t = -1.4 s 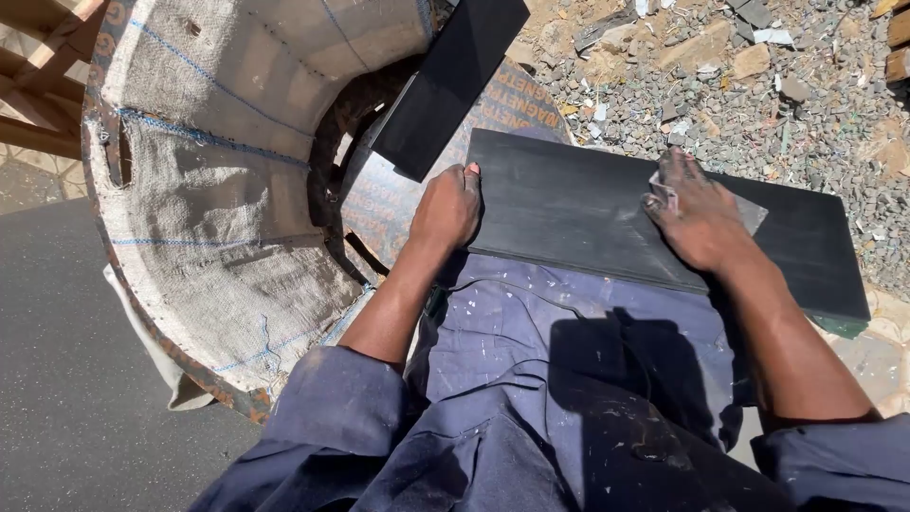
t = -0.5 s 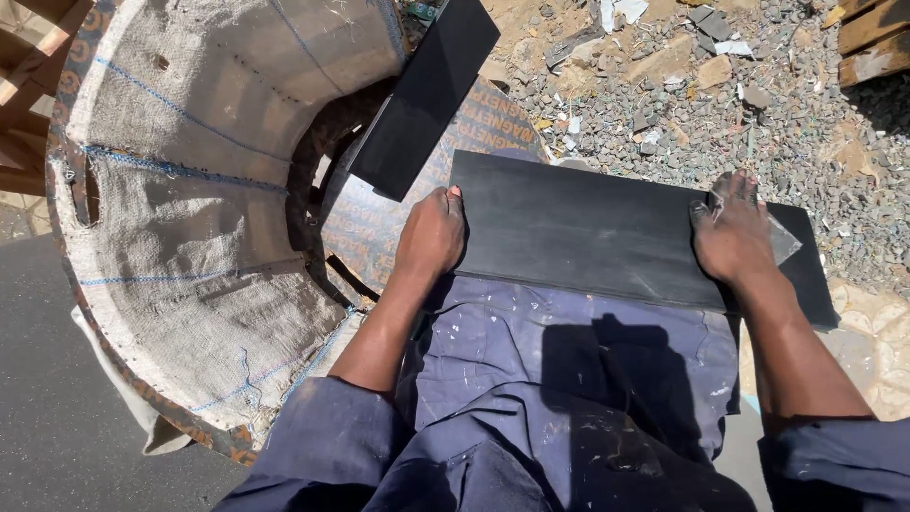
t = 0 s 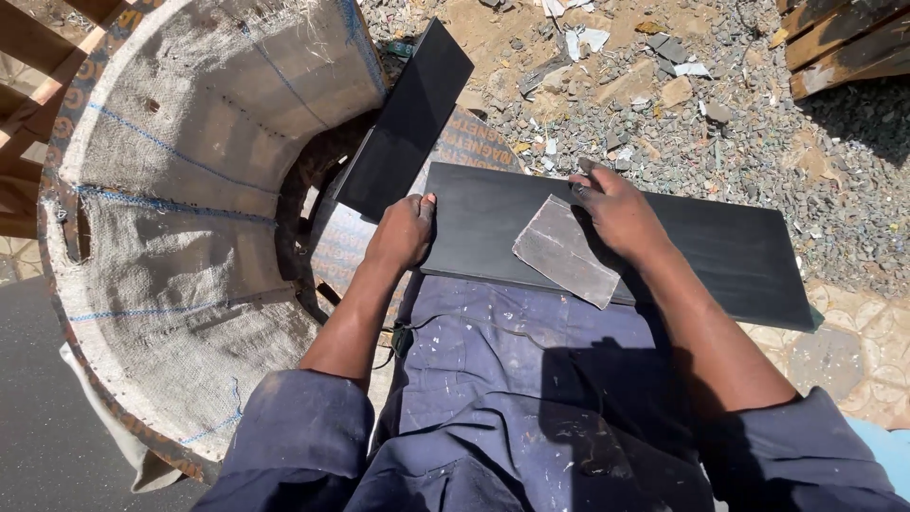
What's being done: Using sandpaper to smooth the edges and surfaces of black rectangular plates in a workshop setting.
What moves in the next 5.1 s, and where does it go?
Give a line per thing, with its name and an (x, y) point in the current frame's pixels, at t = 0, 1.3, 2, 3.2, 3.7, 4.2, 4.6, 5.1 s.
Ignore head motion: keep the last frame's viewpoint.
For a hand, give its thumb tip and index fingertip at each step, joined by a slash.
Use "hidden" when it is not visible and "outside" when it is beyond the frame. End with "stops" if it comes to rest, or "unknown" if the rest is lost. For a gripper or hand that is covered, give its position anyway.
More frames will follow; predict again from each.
black rectangular plate: (614, 245) (620, 255) (615, 260) (604, 249) (605, 263) (604, 248) (601, 242) (615, 252)
folded sandpaper sheet: (566, 252) (446, 213) (469, 234) (434, 234) (503, 251) (457, 225) (568, 248) (550, 223)
left hand: (427, 196)/(426, 220) (473, 182)/(433, 164) (510, 209)/(460, 185) (477, 207)/(427, 183) (556, 228)/(496, 196) (513, 208)/(454, 178) (622, 242)/(573, 202) (514, 185)/(491, 167)
right hand: (569, 187)/(578, 167) (647, 192)/(648, 207) (644, 198)/(645, 212) (634, 189)/(637, 201) (635, 201)/(635, 218) (635, 190)/(639, 204) (619, 184)/(625, 173) (601, 213)/(609, 204)

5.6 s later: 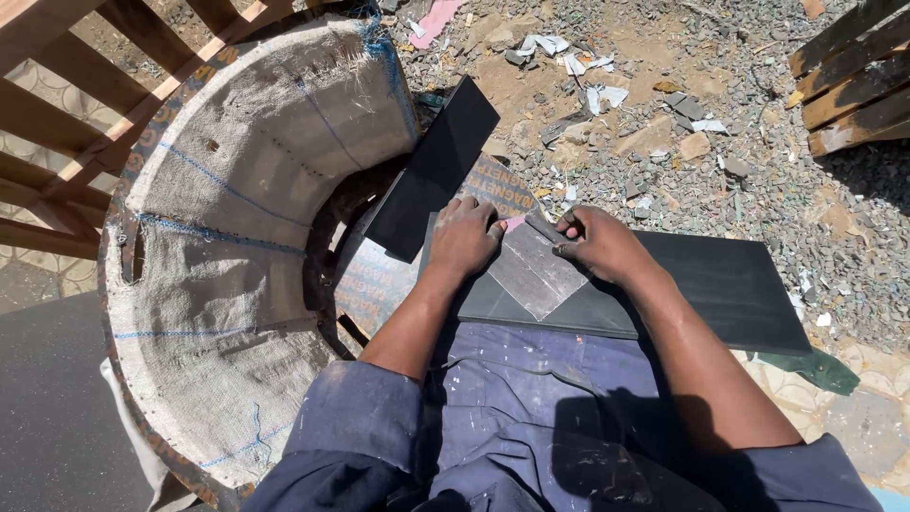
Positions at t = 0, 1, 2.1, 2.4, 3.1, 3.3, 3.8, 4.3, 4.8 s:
black rectangular plate: (614, 282) (372, 265) (37, 396) (9, 393) (176, 288) stops
folded sandpaper sheet: (537, 266) (443, 238) (254, 385) (264, 370) (305, 320) (368, 248) (558, 183) (608, 224) (642, 226)
black rectangular plate: (434, 166) (434, 166) (434, 166) (434, 166) (434, 166) (434, 166) (473, 175) (494, 131) (466, 196)
left hand: (503, 225)/(493, 220) (365, 341)/(359, 338) (225, 414)/(232, 415) (226, 422)/(230, 424) (268, 388)/(269, 375) (298, 355)/(297, 340) (411, 245)/(399, 233) (436, 209)/(431, 204) (444, 194)/(430, 189)
right hand: (565, 251)/(563, 232) (482, 225)/(482, 216) (273, 359)/(275, 348) (283, 347)/(286, 336) (325, 305)/(326, 282) (393, 255)/(397, 235) (612, 197)/(624, 187) (629, 263)/(653, 248) (661, 251)/(677, 246)

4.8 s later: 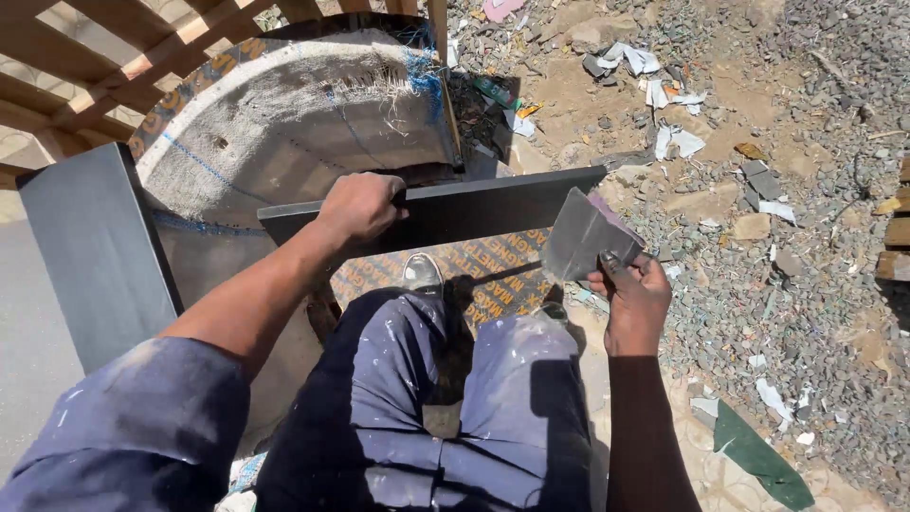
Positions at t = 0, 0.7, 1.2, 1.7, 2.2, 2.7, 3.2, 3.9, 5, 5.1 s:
folded sandpaper sheet: (589, 238) (657, 229) (609, 227) (567, 248) (548, 247) (545, 242) (542, 254) (538, 233) (533, 263) (563, 253)
black rectangular plate: (441, 210) (417, 228) (401, 223) (346, 237) (339, 239) (330, 242) (328, 244) (322, 245) (320, 240) (324, 246)
left hand: (402, 209)/(388, 205) (349, 211)/(334, 223) (441, 226)/(434, 197) (484, 227)/(482, 211) (511, 224)/(497, 201) (505, 223)/(490, 204) (506, 224)/(492, 203) (502, 231)/(484, 210) (503, 224)/(484, 203) (503, 223)/(481, 205)
right hand: (607, 261)/(622, 256) (656, 245)/(672, 249) (596, 237)/(582, 221) (557, 253)/(558, 240) (554, 276)/(544, 234) (554, 265)/(551, 233) (553, 273)/(552, 245) (552, 265)/(549, 231) (554, 282)/(546, 262) (566, 277)/(570, 253)

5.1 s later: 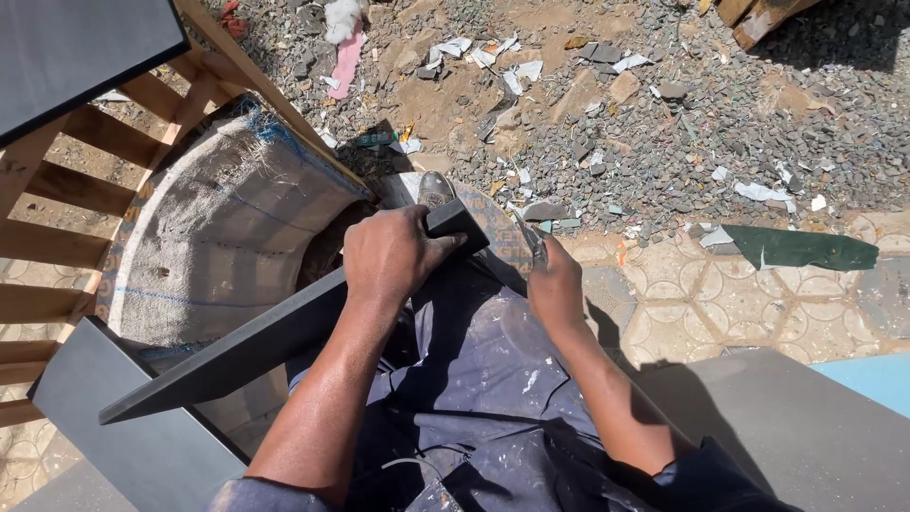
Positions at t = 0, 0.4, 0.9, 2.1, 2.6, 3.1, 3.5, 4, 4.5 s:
folded sandpaper sheet: (530, 242) (491, 246) (498, 251) (497, 251) (511, 243) (490, 220) (499, 235) (488, 204) (503, 262)
left hand: (449, 243)/(425, 230) (450, 246)/(423, 233) (453, 243)/(423, 238) (460, 252)/(437, 235) (458, 244)/(429, 227) (460, 251)/(439, 237) (457, 242)/(437, 226) (454, 238)/(433, 229) (464, 229)/(435, 217)
right hand: (540, 266)/(539, 237) (505, 267)/(492, 245) (508, 267)/(494, 249) (516, 266)/(494, 250) (519, 268)/(504, 246) (512, 253)/(494, 215) (507, 255)/(502, 228) (502, 242)/(498, 209) (499, 243)/(481, 201)

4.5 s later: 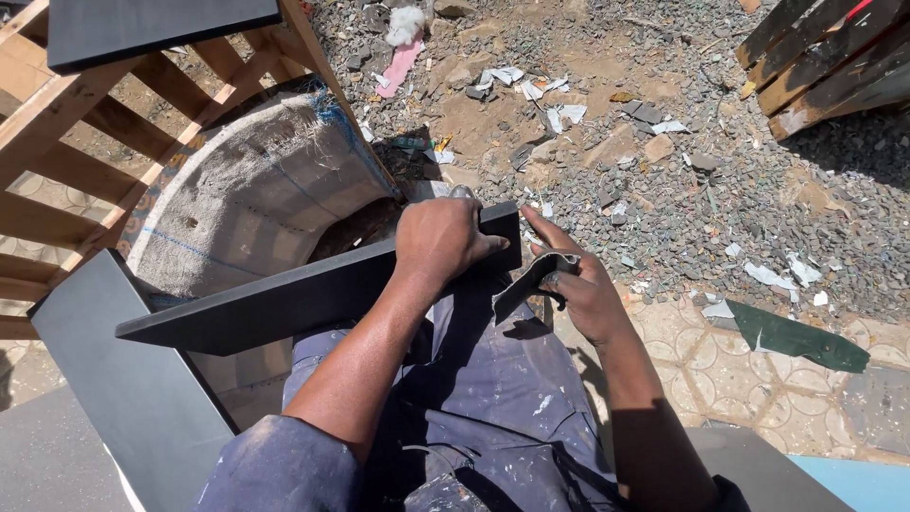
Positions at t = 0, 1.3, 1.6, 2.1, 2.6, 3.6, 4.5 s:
folded sandpaper sheet: (529, 283) (527, 213) (541, 272) (508, 212) (570, 187) (489, 238) (516, 177)
black rectangular plate: (324, 287) (326, 296) (337, 294) (339, 293) (366, 206) (342, 320) (342, 312)
left hand: (496, 244)/(469, 228) (498, 248)/(472, 235) (506, 244)/(489, 219) (463, 252)/(446, 232) (366, 226)/(327, 230) (333, 301)/(332, 309) (362, 303)/(368, 327)
right hand: (531, 264)/(518, 222) (539, 265)/(542, 220) (555, 294)/(547, 266) (515, 228)/(512, 184) (579, 219)/(571, 198) (527, 252)/(535, 261) (544, 174)/(556, 206)

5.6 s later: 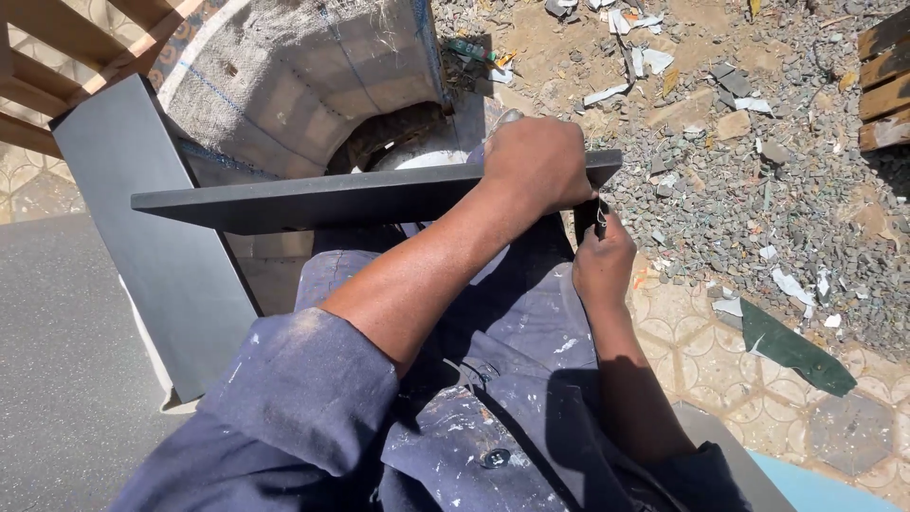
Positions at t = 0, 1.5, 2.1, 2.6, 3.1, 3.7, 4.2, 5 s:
folded sandpaper sheet: (589, 218) (578, 218) (574, 222) (580, 216) (574, 212) (566, 204) (571, 214) (571, 204)
black rectangular plate: (377, 198) (356, 206) (358, 208) (348, 207) (348, 205) (343, 196) (348, 197) (337, 202)
left hand: (573, 184)/(553, 171) (553, 192)/(547, 180) (560, 197)/(558, 176) (554, 192)/(554, 172) (554, 194)/(551, 174) (547, 180)/(540, 163) (545, 185)/(549, 165) (544, 188)/(546, 167)
right hand: (591, 226)/(580, 212) (580, 234)/(570, 201) (570, 233)/(560, 205) (584, 239)/(571, 205) (574, 231)/(568, 200) (562, 234)/(564, 202) (575, 234)/(576, 205) (577, 236)/(570, 209)

